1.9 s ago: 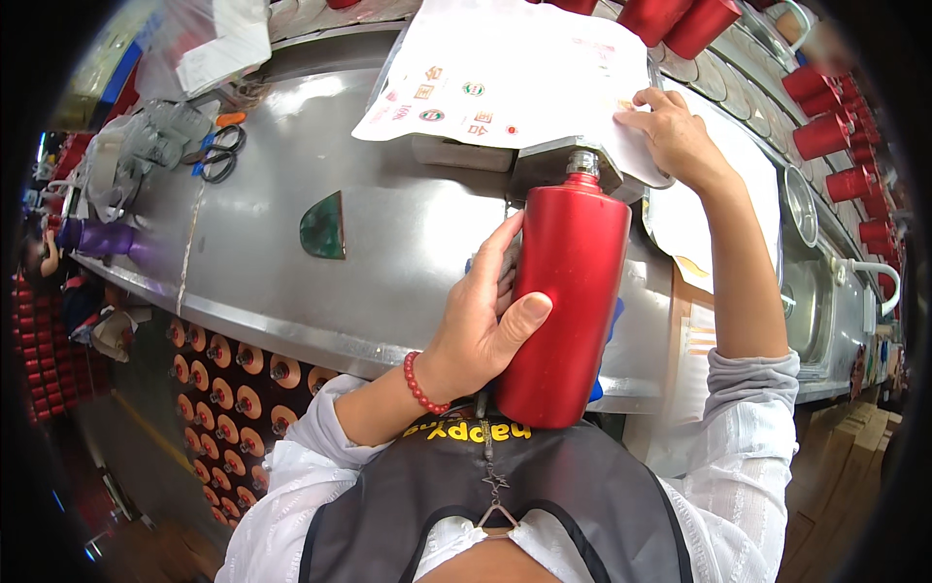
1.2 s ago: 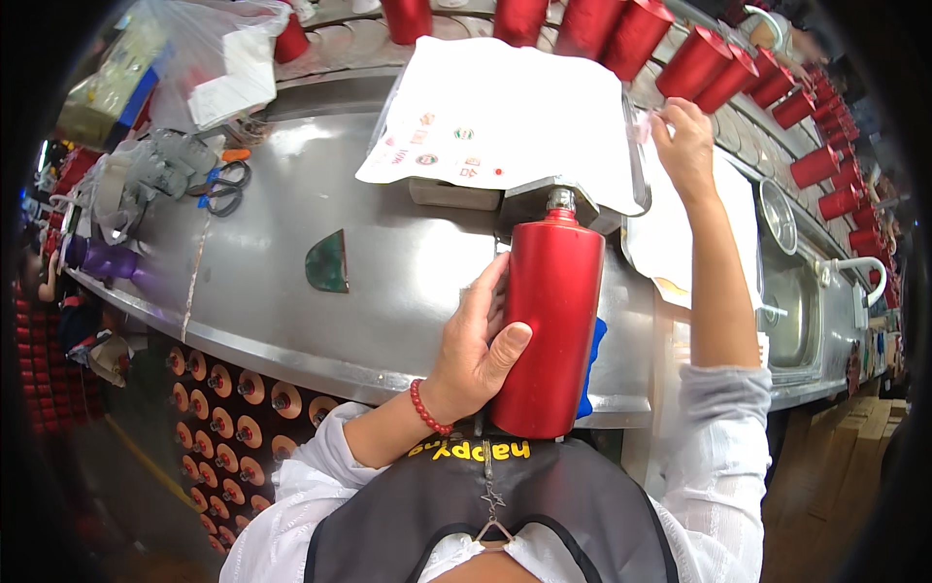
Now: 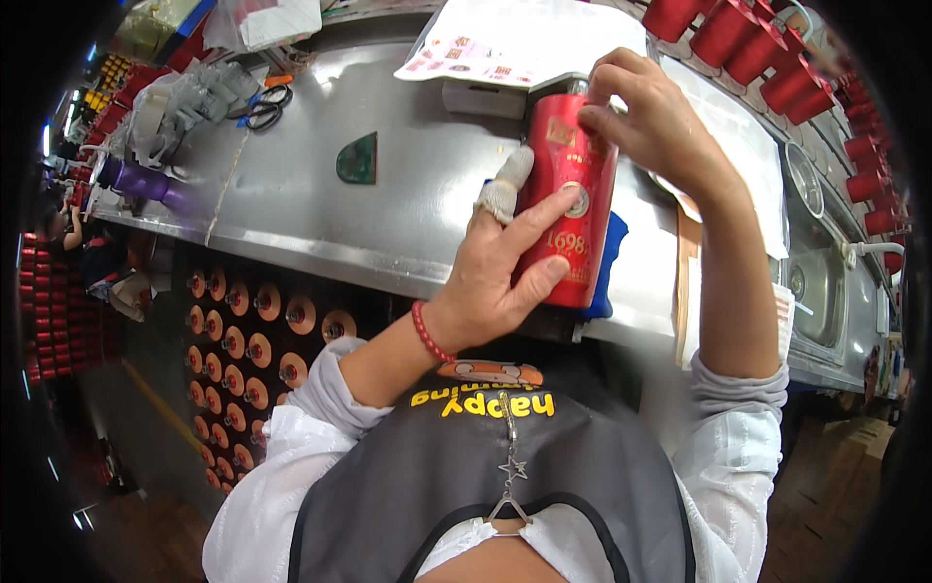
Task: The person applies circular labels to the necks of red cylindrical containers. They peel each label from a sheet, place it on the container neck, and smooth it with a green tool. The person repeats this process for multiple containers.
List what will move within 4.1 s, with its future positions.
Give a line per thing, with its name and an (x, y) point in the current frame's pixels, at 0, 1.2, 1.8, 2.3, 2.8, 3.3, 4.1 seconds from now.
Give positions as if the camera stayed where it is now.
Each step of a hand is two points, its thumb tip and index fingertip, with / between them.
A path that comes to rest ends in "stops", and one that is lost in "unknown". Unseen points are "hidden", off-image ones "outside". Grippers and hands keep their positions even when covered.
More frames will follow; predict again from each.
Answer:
left hand: (565, 267)/(574, 193) (573, 218)/(574, 129) (557, 269)/(566, 143) unknown
right hand: (592, 106)/(602, 97) (580, 201)/(591, 138) (579, 232)/(595, 155) (568, 278)/(604, 160) (573, 239)/(597, 149) (573, 237)/(596, 147) (575, 285)/(615, 163)

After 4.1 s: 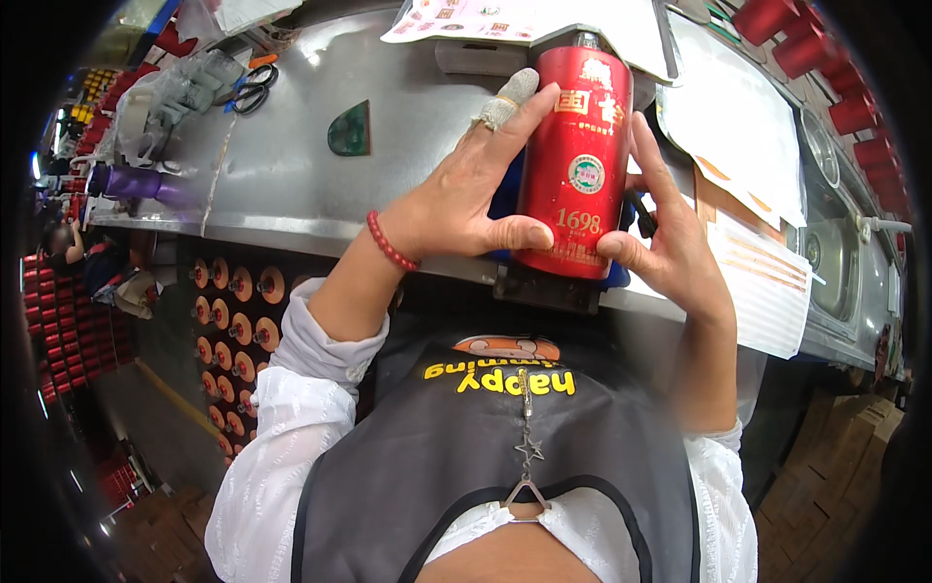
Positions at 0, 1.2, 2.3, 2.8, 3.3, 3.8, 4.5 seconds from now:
green scraper: (349, 131) (349, 131) (349, 131) (349, 128) (521, 119) (554, 232) (534, 134)
green scraper: (644, 216) hidden (602, 88) (592, 177) (644, 150) (612, 243) (641, 167)
left hand: (554, 253)/(564, 106) (570, 197)/(569, 87) (437, 155)/(427, 108) (367, 130)/(357, 105) (530, 119)/(525, 92) (544, 217)/(538, 173) (546, 116)/(543, 88)
right hand: (590, 257)/(628, 123) (601, 214)/(627, 113) (591, 112)/(594, 91) (601, 191)/(603, 171) (653, 133)/(650, 114) (628, 227)/(636, 193) (637, 138)/(640, 122)

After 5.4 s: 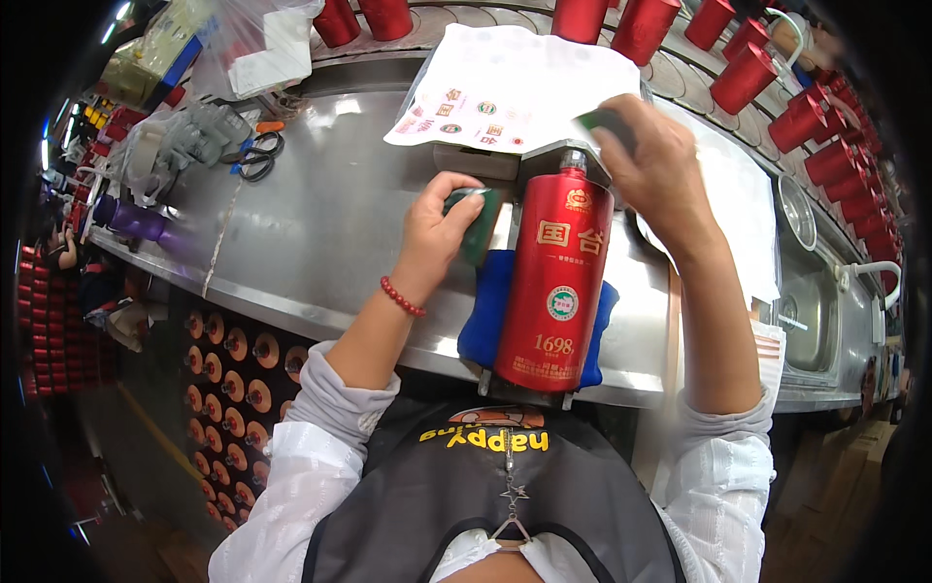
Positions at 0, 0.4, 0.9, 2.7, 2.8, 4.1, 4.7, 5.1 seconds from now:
green scraper: (475, 223) (449, 237) (452, 252) stops
green scraper: (606, 128) (688, 343) hidden hidden hidden hidden hidden hidden
thin gold strip decal: hidden hidden (734, 339) (550, 350) (550, 350) (560, 348) (576, 344) (587, 335)
left hand: (478, 195)/(480, 190) (447, 220)/(443, 209) (450, 271)/(448, 237) (520, 361)/(496, 356) (522, 363)/(497, 356) (515, 363)/(497, 354) (512, 361)/(502, 354) (481, 337)/(480, 332)
right hand: (584, 153)/(584, 134) (679, 362)/(683, 334) (720, 365)/(722, 355) (572, 369)/(592, 372) (572, 369)/(592, 372) (570, 369)/(593, 372) (577, 368)/(601, 372) (580, 369)/(604, 373)

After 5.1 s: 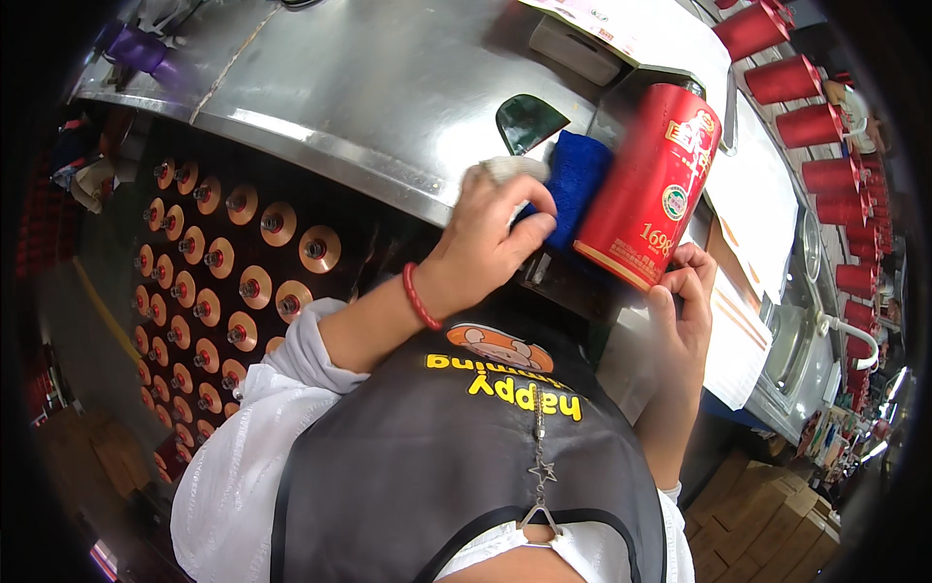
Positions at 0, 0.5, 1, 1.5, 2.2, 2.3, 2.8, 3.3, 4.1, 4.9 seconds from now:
red cylindrical bottle: (651, 182) (651, 182) (651, 182) (650, 180) (641, 174) (634, 172) (632, 172) (639, 176) (635, 172) (643, 175)
gold-lettered label decal: (677, 192) (677, 192) (677, 192) (668, 187) (656, 179) (644, 174) (630, 165) (626, 163) hidden hidden
thin gold strip decal: (612, 265) (617, 268) (624, 277) (631, 286) (642, 291) (634, 289) (629, 284) (637, 289) (618, 277) hidden
left hand: (544, 219)/(543, 213) (539, 268)/(577, 239) (613, 299)/(662, 306) (579, 298)/(606, 309) (588, 288)/(621, 303) (573, 279)/(599, 298) (569, 275)/(595, 297) (583, 284)/(616, 292) (563, 269)/(578, 292) (601, 297)/(630, 298)
right hand: (648, 284)/(657, 299) (654, 284)/(656, 295) (654, 290)/(644, 296) (652, 305)/(656, 310) (662, 309)/(663, 314) (661, 309)/(662, 317) (658, 306)/(660, 314) (659, 308)/(660, 315) (645, 296)/(644, 305) (642, 294)/(643, 300)

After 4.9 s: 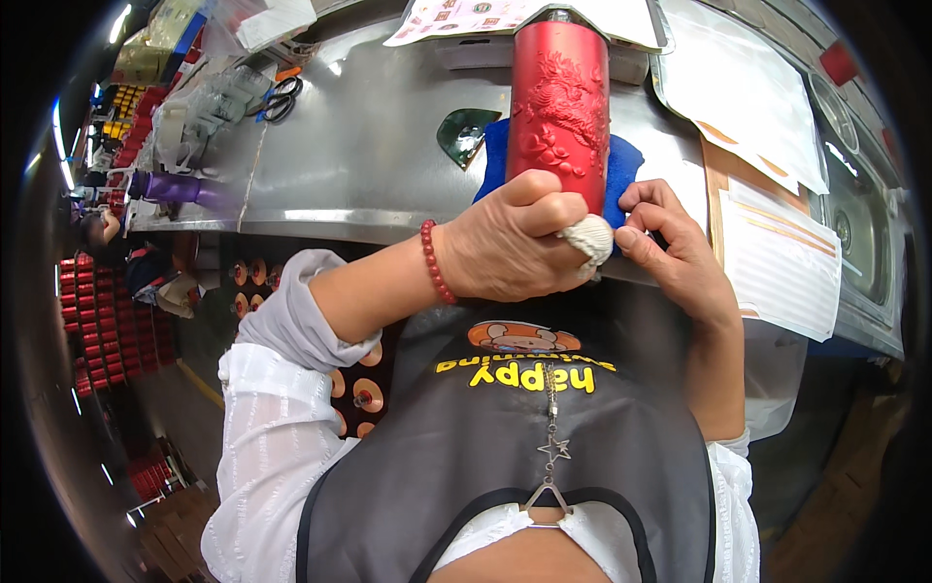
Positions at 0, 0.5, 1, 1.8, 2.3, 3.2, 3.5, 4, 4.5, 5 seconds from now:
left hand: (574, 258)/(593, 246) (579, 265)/(611, 261) (534, 211)/(510, 138) (545, 224)/(520, 144) (551, 216)/(522, 138) (506, 204)/(501, 136) (519, 209)/(501, 136) (553, 223)/(508, 121) (563, 222)/(510, 115) (564, 221)/(512, 115)
right hand: (617, 238)/(631, 244) (616, 238)/(626, 237) (606, 264)/(594, 223) (606, 268)/(582, 227) stops

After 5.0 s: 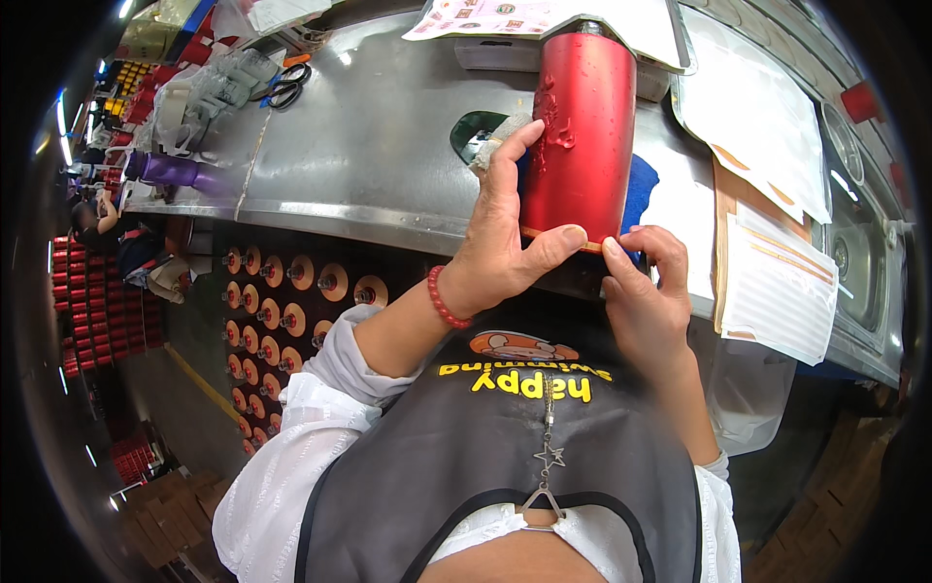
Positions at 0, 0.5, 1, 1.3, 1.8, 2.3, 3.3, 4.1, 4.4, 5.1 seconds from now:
red cylindrical bottle: (580, 138) (580, 138) (581, 139) (584, 134) (574, 135) (593, 131) (565, 147) (298, 545) (311, 527) hidden
green scraper: hidden hidden (677, 269) (611, 255) (616, 261) (628, 270) hidden (466, 207) (484, 180) (411, 262)
thin gold strip decal: (590, 246) (574, 242) (569, 239) (565, 237) (552, 237) (590, 246) (588, 286) hidden hidden hidden
left hand: (582, 237)/(537, 123) (548, 242)/(524, 158) (578, 282)/(611, 283) (576, 240)/(573, 159) (563, 241)/(546, 160) (596, 253)/(604, 169) (469, 42)/(488, 33) (276, 561)/(281, 567) (296, 543)/(302, 547) (318, 522)/(327, 528)
right hand: (614, 279)/(600, 244) (614, 282)/(599, 245) (682, 244)/(683, 221) (616, 224)/(619, 212) (621, 237)/(622, 223) (632, 243)/(634, 230) (581, 295)/(624, 191) (440, 180)/(430, 180) (454, 157)/(442, 154) (387, 242)/(381, 226)

